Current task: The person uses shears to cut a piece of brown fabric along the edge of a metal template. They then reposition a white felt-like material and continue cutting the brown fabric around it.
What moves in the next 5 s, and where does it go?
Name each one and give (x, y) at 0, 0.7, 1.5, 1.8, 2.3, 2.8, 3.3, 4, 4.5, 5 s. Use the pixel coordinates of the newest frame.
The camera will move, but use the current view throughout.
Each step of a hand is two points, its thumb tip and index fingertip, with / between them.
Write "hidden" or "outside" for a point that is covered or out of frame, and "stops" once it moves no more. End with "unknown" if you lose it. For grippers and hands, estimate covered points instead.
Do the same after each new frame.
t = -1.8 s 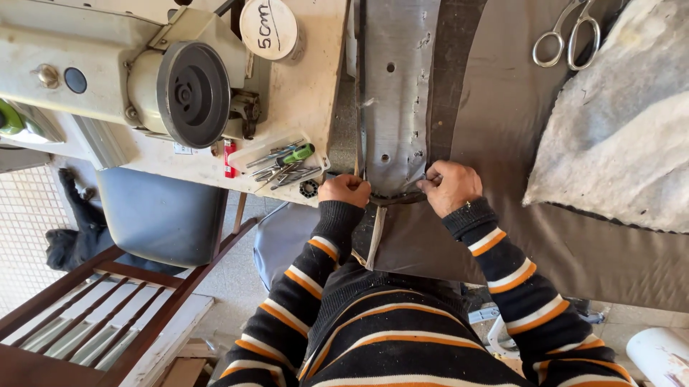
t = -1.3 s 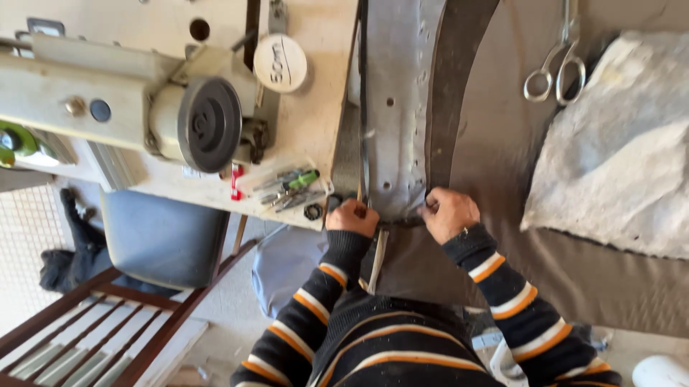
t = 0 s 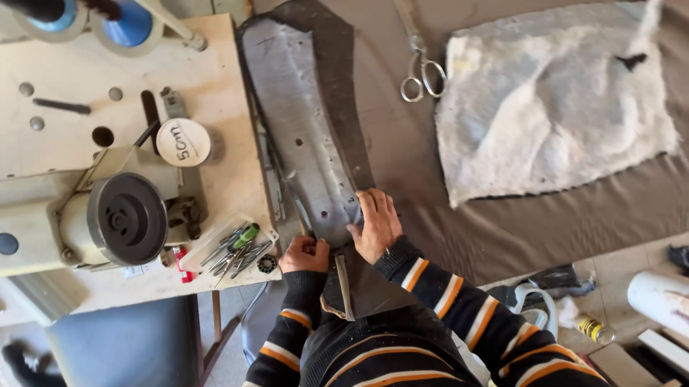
large metal shears: (417, 45) (417, 45) (417, 45) (427, 47) (670, 136) outside outside stops
white felt padding panel: (551, 102) (551, 102) (551, 102) (551, 102) (551, 102) (560, 99) (509, 108) (492, 111) (492, 121) (498, 127)
long grey template strip: (301, 131) (313, 148) stops
left hand: (322, 241)/(313, 244) (338, 282)/(333, 281) (443, 299)/(439, 302) (415, 306)/(410, 305) (413, 258)/(409, 257) (435, 190)/(418, 188) (411, 202)/(397, 205) (387, 202)/(386, 209) (381, 206)/(371, 209) (380, 201)/(374, 209)
right hand: (350, 230)/(356, 195) (436, 311)/(439, 307) (430, 111)/(436, 113) (412, 89)/(417, 84) (585, 171)/(591, 158) (683, 152)/outside (610, 151)/(616, 151) (600, 156)/(610, 153) (599, 158)/(610, 154) (599, 157)/(613, 163)

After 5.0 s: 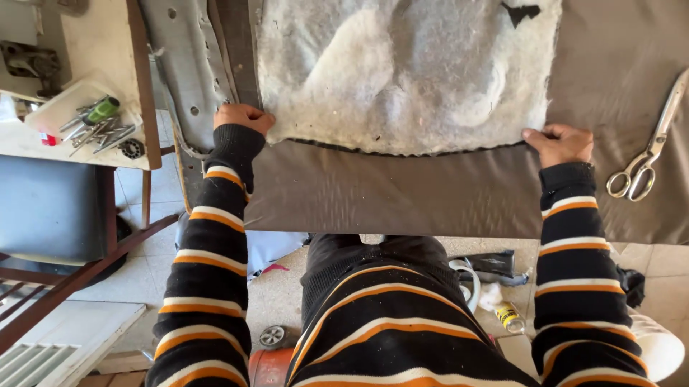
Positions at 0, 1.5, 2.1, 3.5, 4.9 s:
large metal shears: (655, 146) (538, 223) (210, 239) (173, 136) (206, 128)
white felt padding panel: (407, 56) (327, 38) stops
left hand: (272, 115)/(266, 123) (253, 213)/(254, 211) (209, 197)/(214, 195) (305, 121)/(343, 109) (307, 122)/(343, 109)
right hand: (526, 130)/(537, 141) (530, 199)/(534, 214) (279, 268)/(290, 267) (158, 115)/(151, 125) (199, 118)/(189, 129)

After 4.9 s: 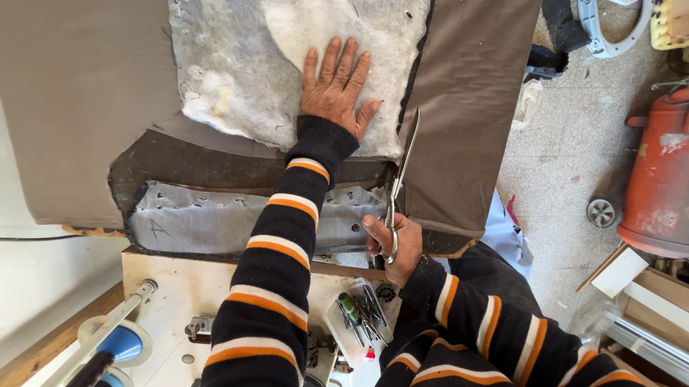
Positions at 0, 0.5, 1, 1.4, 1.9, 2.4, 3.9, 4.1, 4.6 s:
large metal shears: (396, 189) (401, 170) (407, 153) (413, 131) (420, 108) (427, 85) (437, 26) (443, 14) outside
right hand: (366, 218)/(376, 231) (370, 199)/(381, 213) (375, 183)/(387, 196) (382, 160)/(392, 176) (389, 137)/(402, 150) (393, 116)/(407, 131) (403, 64)/(422, 80) (415, 38)/(424, 70) (416, 16)/(430, 47)

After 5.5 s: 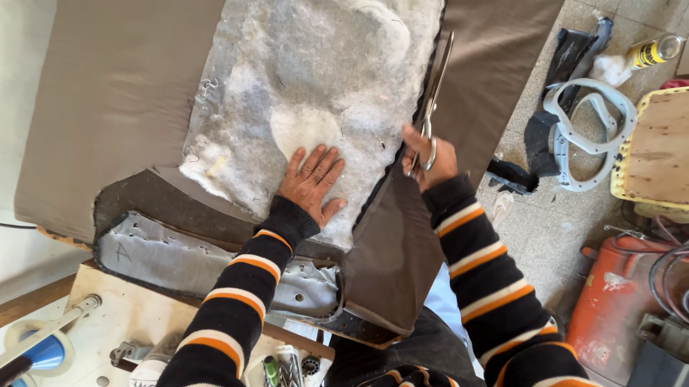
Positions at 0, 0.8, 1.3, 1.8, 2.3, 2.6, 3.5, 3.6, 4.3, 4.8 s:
large metal shears: (431, 108) (442, 72) (451, 52) (456, 36) (462, 13) (468, 10) outside outside outside outside
left hand: (345, 202)/(344, 160) (346, 200)/(345, 159) (346, 201)/(347, 160) (347, 201)/(348, 160) (350, 196)/(351, 156) (351, 192)/(352, 152) (374, 14)/(332, 8) (376, 6)/(331, 7) stops
right hand: (401, 123)/(414, 142) (409, 95)/(427, 111) (419, 77)/(436, 92) (426, 61)/(442, 79) (434, 43)/(448, 62) (445, 41)/(459, 60) (529, 4)/(538, 17) (527, 8)/(544, 10) (498, 18)/(520, 8) (472, 4)/outside

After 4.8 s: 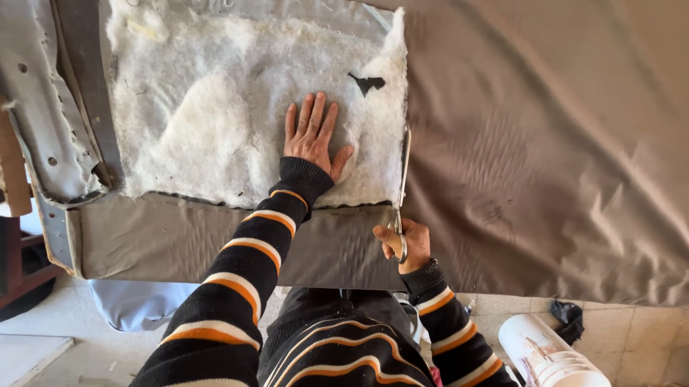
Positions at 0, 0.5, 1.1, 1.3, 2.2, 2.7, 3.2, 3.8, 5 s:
large metal shears: (399, 201) (405, 176) (406, 151) (412, 126) (415, 91) (413, 63) (428, 36) (435, 19) outside
left hand: (353, 151)/(335, 105) (354, 152)/(336, 104) (355, 151)/(336, 103) (354, 152)/(337, 103) (354, 150)/(336, 101) (353, 148)/(336, 99) (354, 146)/(336, 97) (351, 134)/(333, 94) (347, 140)/(331, 92)
right hand: (374, 227)/(389, 243) (376, 202)/(392, 220) (381, 179)/(395, 193) (393, 152)/(403, 171) (395, 120)/(409, 137) (394, 96)/(413, 116) (429, 71)/(444, 79) (453, 60)/(486, 25) (395, 33)/(414, 7)

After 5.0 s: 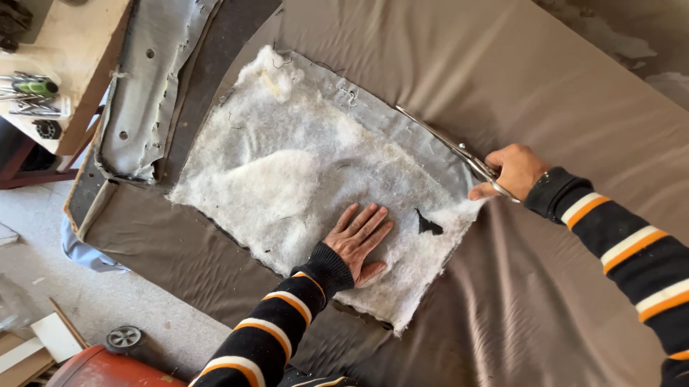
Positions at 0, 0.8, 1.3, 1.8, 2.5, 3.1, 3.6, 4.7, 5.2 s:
large metal shears: (463, 153) (432, 124) (412, 110) (389, 94) (357, 70) (325, 60) (306, 51) (290, 44) (300, 293)
left hand: (384, 266)/(394, 224) (380, 265)/(390, 223) (380, 265)/(389, 222) (380, 266)/(388, 222) (378, 265)/(386, 222) (377, 263)/(382, 221) (377, 263)/(382, 220) (383, 275)/(387, 224) (309, 280)/(325, 258)
right hand: (470, 195)/(496, 181) (445, 167)/(470, 153) (426, 150)/(450, 135) (402, 132)/(429, 118) (373, 110)/(403, 94) (345, 103)/(378, 82) (326, 95)/(353, 70) (302, 93)/(342, 68) (282, 314)/(279, 313)

